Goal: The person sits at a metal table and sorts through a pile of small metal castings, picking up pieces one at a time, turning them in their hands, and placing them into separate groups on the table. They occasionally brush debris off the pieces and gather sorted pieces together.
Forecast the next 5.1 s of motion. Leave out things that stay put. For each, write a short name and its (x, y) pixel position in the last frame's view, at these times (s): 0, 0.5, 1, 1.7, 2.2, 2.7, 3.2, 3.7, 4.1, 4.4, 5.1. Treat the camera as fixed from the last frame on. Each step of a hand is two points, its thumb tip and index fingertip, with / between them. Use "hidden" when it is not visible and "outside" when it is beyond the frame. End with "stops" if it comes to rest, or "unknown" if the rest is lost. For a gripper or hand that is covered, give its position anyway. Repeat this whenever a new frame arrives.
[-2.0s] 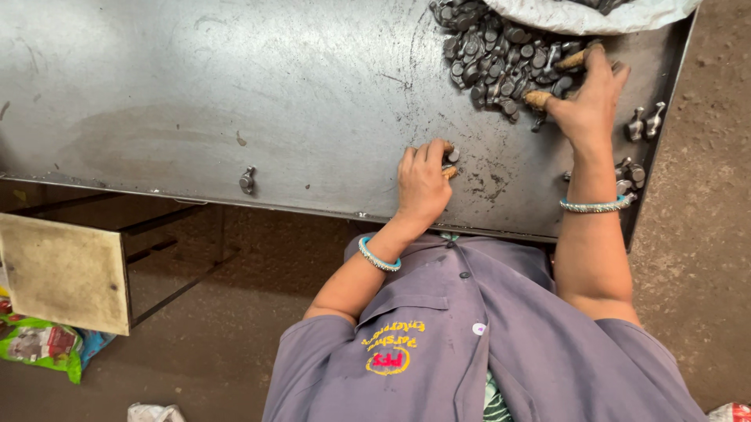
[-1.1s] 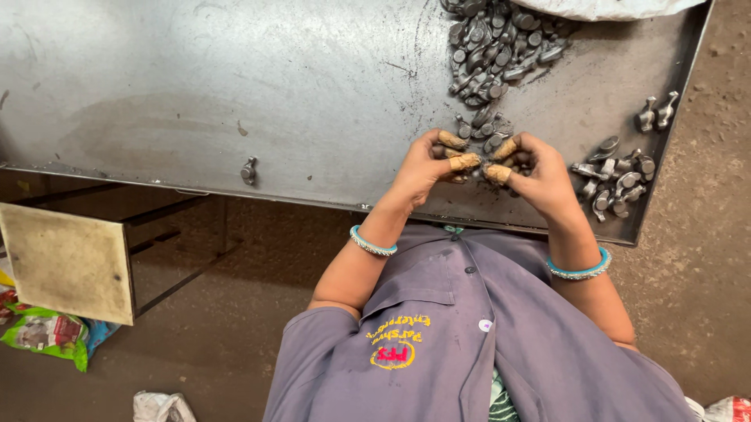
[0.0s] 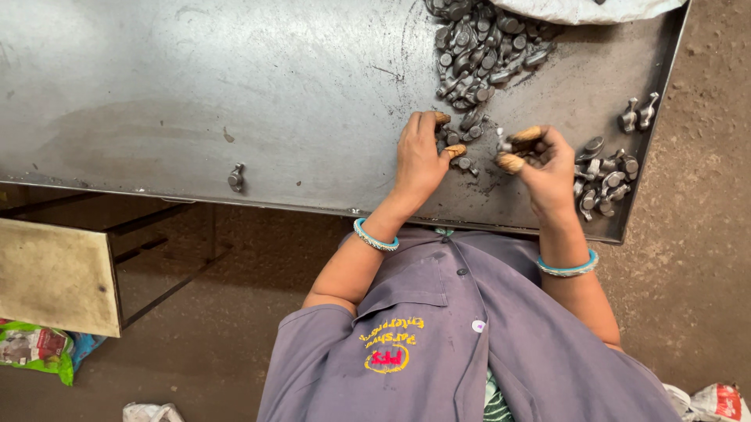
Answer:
handful of metal castings: (507, 145) (518, 153) (510, 149) (533, 166) (728, 245) (644, 178) (489, 164) (508, 171) (460, 161) (490, 150) (499, 149)
small metal casting: (446, 137) (442, 144) (443, 152) (433, 153) (415, 148) (439, 162) (456, 167) (440, 162) hidden hidden hidden
left hand: (457, 147)/(442, 121) (448, 144)/(443, 133) (436, 144)/(436, 134) (435, 148)/(429, 140) (409, 147)/(404, 135) (434, 158)/(433, 145) (453, 153)/(454, 148) (448, 148)/(450, 145) (435, 140)/(429, 128) (469, 174)/(464, 145) (461, 154)/(462, 151)
right hand: (506, 154)/(517, 137) (541, 145)/(519, 137) (541, 142)/(520, 138) (557, 158)/(543, 148) outside (617, 172)/(633, 156) (489, 169)/(496, 149) (497, 162)/(504, 150) (464, 174)/(458, 159) (499, 151)/(510, 137) (507, 143)/(507, 129)

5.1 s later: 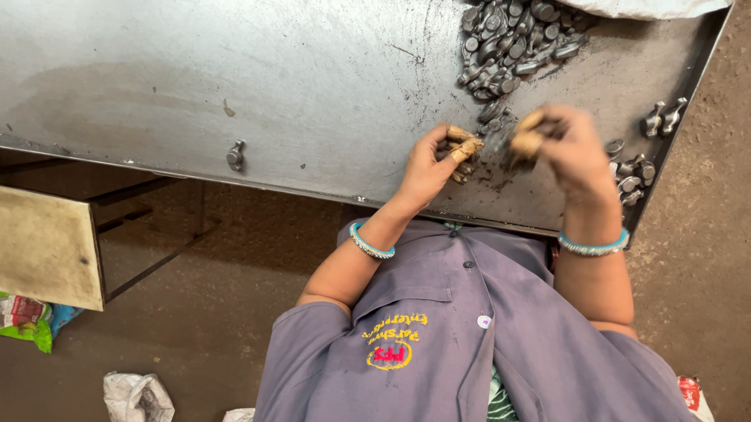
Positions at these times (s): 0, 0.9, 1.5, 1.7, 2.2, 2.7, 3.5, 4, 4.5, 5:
white and green sack of castings: (645, 7) (645, 7) (645, 7) (645, 7) (645, 7) (645, 7) (645, 7) (645, 7) (645, 7) outside
handful of metal castings: (512, 143) (541, 123) (575, 80) hidden hidden hidden hidden hidden hidden hidden
small bunch of metal castings: hidden hidden hidden hidden (520, 130) (520, 148) (513, 133) (581, 60) (641, 65) (658, 37)
left hand: (471, 145)/(472, 142) (460, 140)/(461, 127) (465, 134)/(468, 115) (470, 112)/(484, 73) (469, 115)/(492, 82) (459, 136)/(471, 101) (460, 133)/(467, 102) (459, 135)/(467, 102) (498, 42)/(464, 34) outside
right hand: (521, 138)/(522, 124) (563, 112)/(550, 107) (564, 93)/(579, 65) (477, 136)/(512, 104) (523, 140)/(536, 122) (541, 137)/(535, 116) (510, 147)/(527, 126) (575, 79)/(589, 63) outside/(681, 21) outside

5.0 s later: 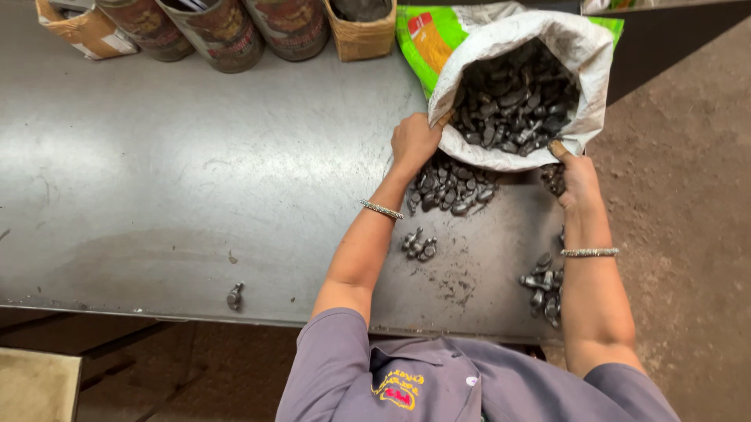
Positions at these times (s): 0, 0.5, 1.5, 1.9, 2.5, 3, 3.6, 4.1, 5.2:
white and green sack of castings: (516, 89) (535, 15) (515, 103) hidden hidden hidden hidden hidden hidden
pile of dark metal castings: (453, 185) (453, 185) (445, 207) (437, 214) stops
small bunch of metal castings: (554, 178) (586, 98) hidden hidden hidden hidden hidden hidden hidden
small metal casting: hidden hidden hidden hidden (452, 257) (476, 270) (505, 213) hidden hidden
small metal casting: hidden hidden hidden hidden hidden hidden hidden (455, 265) (475, 275)
left hand: (455, 108)/(433, 120) outside/(434, 5) (446, 207)/(451, 172) (421, 259)/(407, 219) (415, 259)/(405, 229) (425, 263)/(412, 235) (427, 270)/(413, 249) (416, 272)/(404, 252) (419, 277)/(412, 257)
right hand: (547, 126)/(540, 132) (623, 13)/(603, 26) (456, 229)/(462, 185) (479, 269)/(486, 235) (453, 265)/(455, 248) (488, 278)/(486, 258) (488, 234)/(494, 222) (445, 269)/(452, 251) (483, 273)/(483, 249)

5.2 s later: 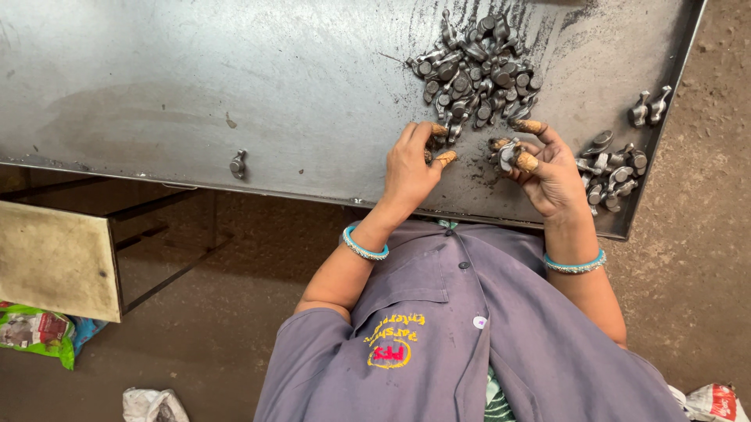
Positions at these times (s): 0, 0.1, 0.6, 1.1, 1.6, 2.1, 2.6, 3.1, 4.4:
small metal casting: hidden hidden hidden (464, 143) (465, 146) (481, 159) (505, 152) (592, 51) hidden
small metal casting: hidden hidden hidden (440, 150) (440, 149) (443, 143) (460, 146) (465, 140) hidden
left hand: (443, 156)/(437, 132) (445, 155)/(437, 131) (438, 156)/(445, 102) (443, 163)/(443, 138) (435, 159)/(435, 139) (456, 154)/(443, 140) (452, 144)/(458, 133) (453, 138)/(467, 130) (442, 141)/(436, 85)
right hand: (518, 154)/(522, 126) (510, 157)/(510, 126) (475, 136)/(466, 104) (483, 159)/(483, 144) (486, 149)/(488, 134) (484, 167)/(487, 145) (522, 148)/(515, 137) (571, 78)/(596, 43) (472, 130)/(462, 119)

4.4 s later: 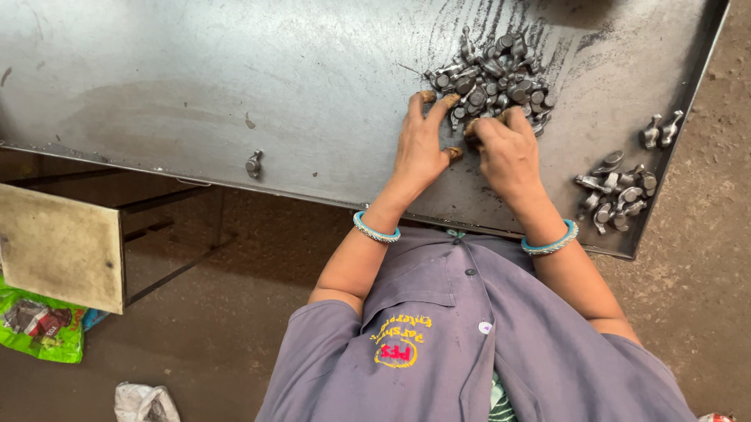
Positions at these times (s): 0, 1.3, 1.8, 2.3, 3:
small metal casting: hidden (495, 144) (508, 159) (516, 134) hidden
left hand: (453, 153)/(450, 97) (451, 154)/(454, 107) (455, 169)/(455, 125) (454, 173)/(455, 132) (457, 137)/(472, 75)
right hand: (483, 143)/(474, 132) (485, 160)/(500, 132) (519, 166)/(522, 147) (512, 142)/(513, 122) (502, 155)/(505, 135)

